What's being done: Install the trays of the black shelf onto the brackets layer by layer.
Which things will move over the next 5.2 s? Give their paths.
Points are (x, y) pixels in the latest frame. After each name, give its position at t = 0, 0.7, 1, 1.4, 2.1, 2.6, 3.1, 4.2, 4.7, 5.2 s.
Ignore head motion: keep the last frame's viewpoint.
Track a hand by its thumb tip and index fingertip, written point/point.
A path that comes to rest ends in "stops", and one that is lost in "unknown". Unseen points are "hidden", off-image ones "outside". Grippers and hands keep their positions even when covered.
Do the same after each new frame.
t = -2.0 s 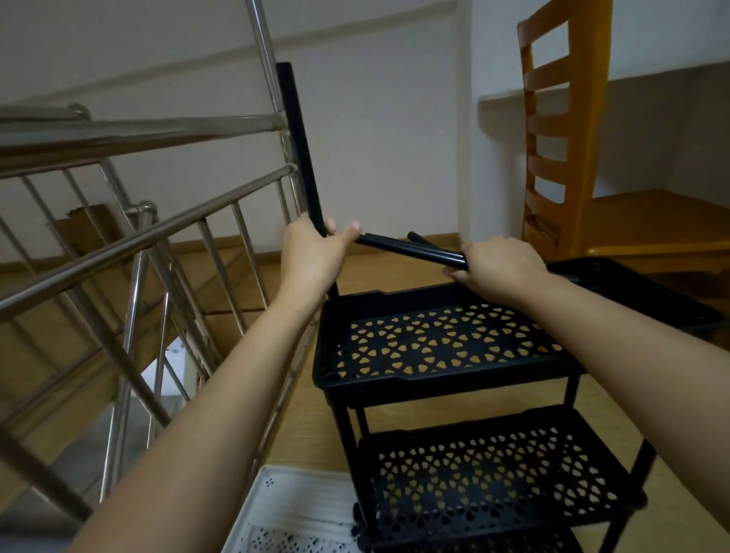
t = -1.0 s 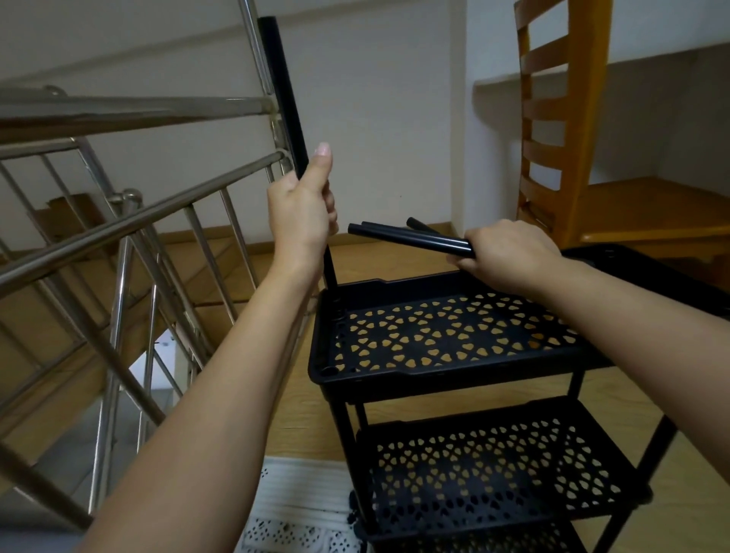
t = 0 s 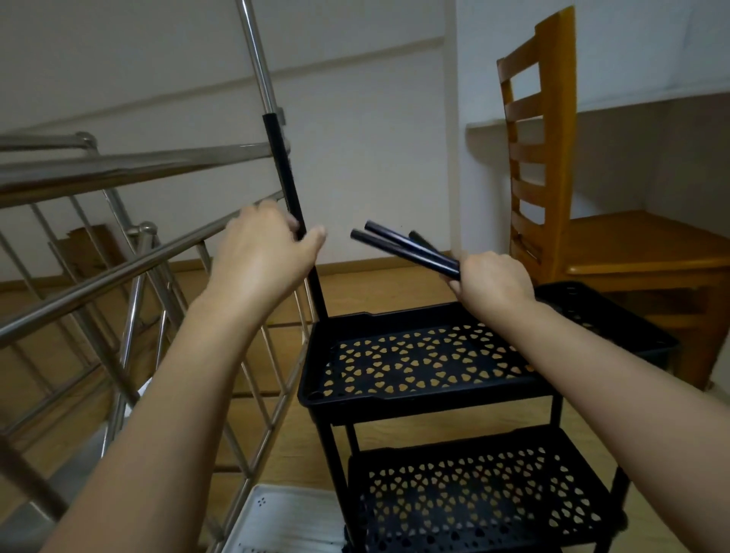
black plastic pole: (445, 268) (378, 193) (260, 141) (254, 238) (219, 255) (229, 258) (268, 249) (274, 255) (285, 249) (280, 246)
black plastic pole: (453, 263) (466, 237) (467, 273) (456, 288) (455, 288) (456, 288) (456, 289) (468, 292) (472, 290) (485, 300)
black plastic pole: (485, 279) (487, 290) (487, 295) (488, 301) (490, 302) (491, 304) (492, 305) (498, 306) (503, 306) (527, 329)
left hand: (328, 226)/(306, 236) (359, 166)/(392, 187) (238, 107)/(285, 126) (232, 200)/(273, 232) (221, 265)/(271, 294) (221, 247)/(264, 283) (258, 242)/(291, 287) (307, 280)/(321, 330) (332, 301)/(324, 358) (335, 320)/(319, 350)
right hand: (447, 274)/(460, 268) (462, 244)/(456, 221) (457, 275)/(464, 269) (427, 310)/(448, 295) (424, 306)/(448, 289) (427, 307)/(450, 291) (425, 308)/(450, 292) (434, 309)/(461, 294) (439, 310)/(469, 299) (462, 308)/(473, 304)

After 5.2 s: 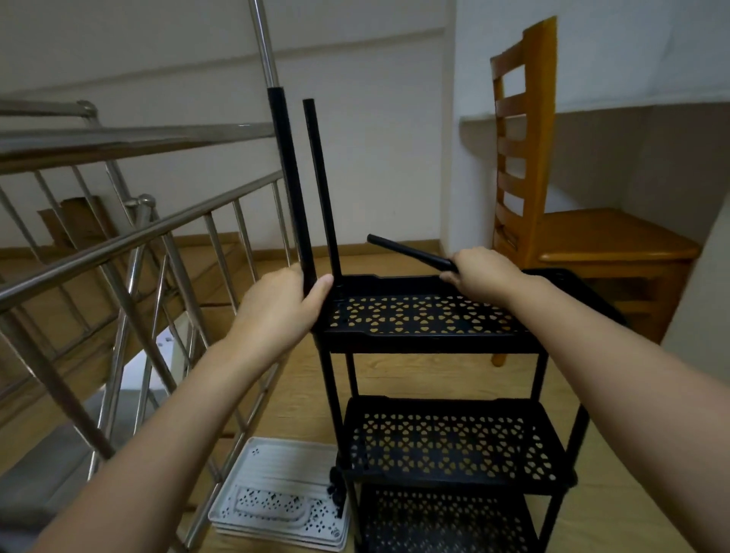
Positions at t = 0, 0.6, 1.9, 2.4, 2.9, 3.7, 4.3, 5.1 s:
black plastic pole: (457, 268) (519, 216) (605, 167) (582, 168) (585, 169) (600, 169) (594, 173) (594, 173)
black plastic pole: (491, 295) (515, 320) (515, 320) (515, 320) (515, 320) (515, 320) (494, 324) (720, 173)
left hand: (337, 270)/(322, 295) (434, 277)/(410, 283) (481, 282)/(477, 292) (484, 281)/(477, 291) (489, 283)/(479, 294) (493, 284)/(484, 292) (476, 241)/(480, 264) (571, 338)/(555, 340)
right hand: (438, 274)/(448, 272) (499, 221)/(502, 233) (572, 169)/(602, 194) (556, 175)/(565, 201) (533, 217)/(560, 229) (556, 225)/(590, 227) (508, 330)/(512, 322) (654, 195)/(693, 241)

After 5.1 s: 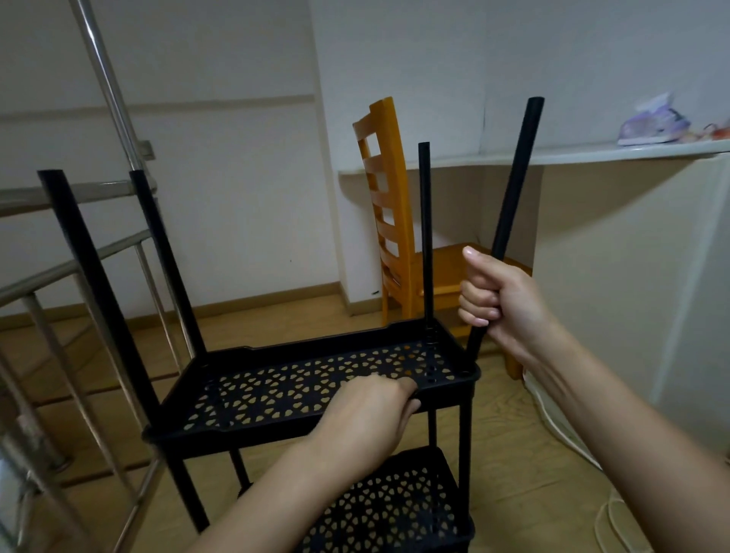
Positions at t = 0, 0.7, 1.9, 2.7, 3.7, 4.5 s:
black plastic pole: (504, 230) (501, 253) (459, 241) (455, 242) (467, 273) (467, 273)
left hand: (424, 388)/(415, 389) (422, 391)/(417, 391) (414, 386)/(410, 390) (425, 377)/(419, 374) (420, 397)/(425, 375) outside
right hand: (461, 252)/(492, 289) (459, 276)/(496, 305) (427, 286)/(444, 320) (435, 301)/(438, 315) (469, 343)/(465, 336) outside

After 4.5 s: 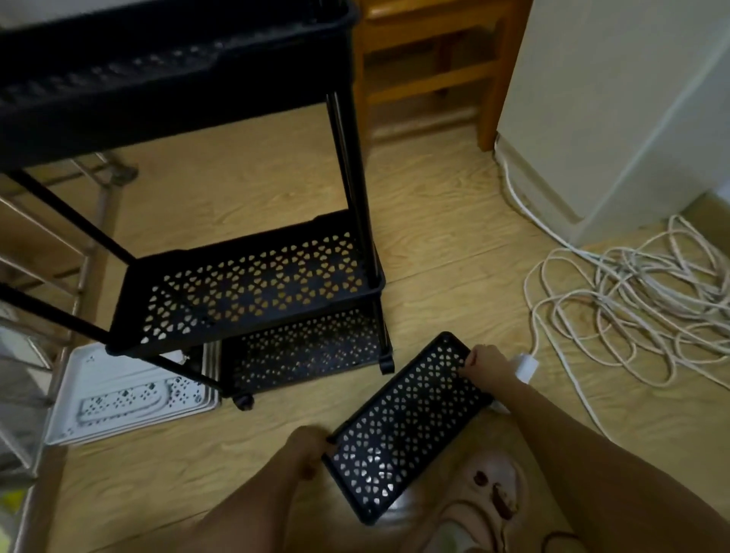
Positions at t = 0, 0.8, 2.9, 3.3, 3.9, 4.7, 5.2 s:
black perforated tray: (408, 425) (367, 372) hidden hidden hidden hidden hidden
left hand: (334, 455)/(330, 459) (267, 368)/(256, 366) unknown
right hand: (458, 368)/(467, 366) (471, 343)/(485, 321) unknown

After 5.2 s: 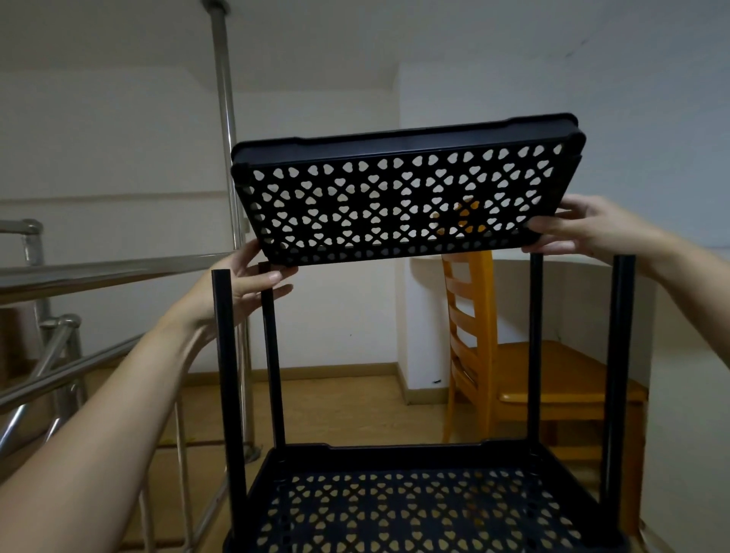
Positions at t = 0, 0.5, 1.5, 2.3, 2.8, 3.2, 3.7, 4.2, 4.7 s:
black perforated tray: (407, 194) (397, 196) (411, 217) (421, 236) (428, 250) stops
left hand: (294, 280)/(284, 234) (273, 270)/(277, 240) (270, 271)/(278, 251) unknown
right hand: (543, 231)/(513, 203) (534, 234)/(507, 209) (549, 268)/(532, 216) unknown

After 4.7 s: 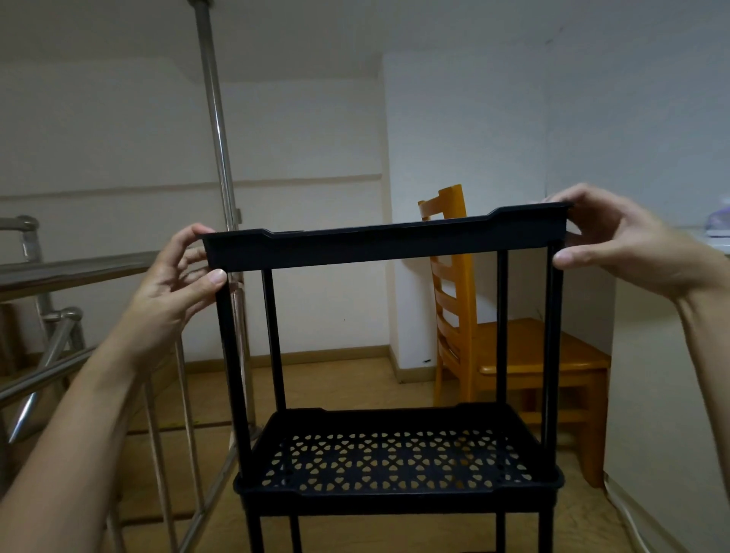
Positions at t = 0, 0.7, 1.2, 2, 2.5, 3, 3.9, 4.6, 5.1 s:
black plastic pole: (234, 373) (234, 373) (234, 373) (234, 373) (234, 373) (234, 373) (252, 373) (261, 371) (261, 371)
black plastic pole: (552, 357) (552, 357) (552, 357) (567, 364) (566, 368) (566, 360) stops
black perforated tray: (386, 239) (385, 240) (396, 239) (386, 240) (388, 243) (385, 244) (406, 244) (414, 243) (422, 242)
black tiered shelf cart: (396, 481) (396, 481) (396, 481) (396, 481) (396, 481) (396, 481) (396, 481) (396, 481) (423, 475)
left hand: (225, 273)/(223, 231) (231, 279)/(220, 234) (268, 278)/(246, 208) (545, 236)/(565, 189) (544, 244)/(579, 189) (494, 238)/(519, 185) (238, 270)/(263, 287) (275, 286)/(256, 224) (274, 283)/(257, 232)
right hand: (565, 266)/(542, 222) (539, 270)/(539, 209) (602, 256)/(563, 196) (581, 262)/(563, 270) (568, 260)/(540, 282) (529, 254)/(552, 191) (249, 258)/(225, 217) (528, 246)/(543, 196) (542, 273)/(566, 209)

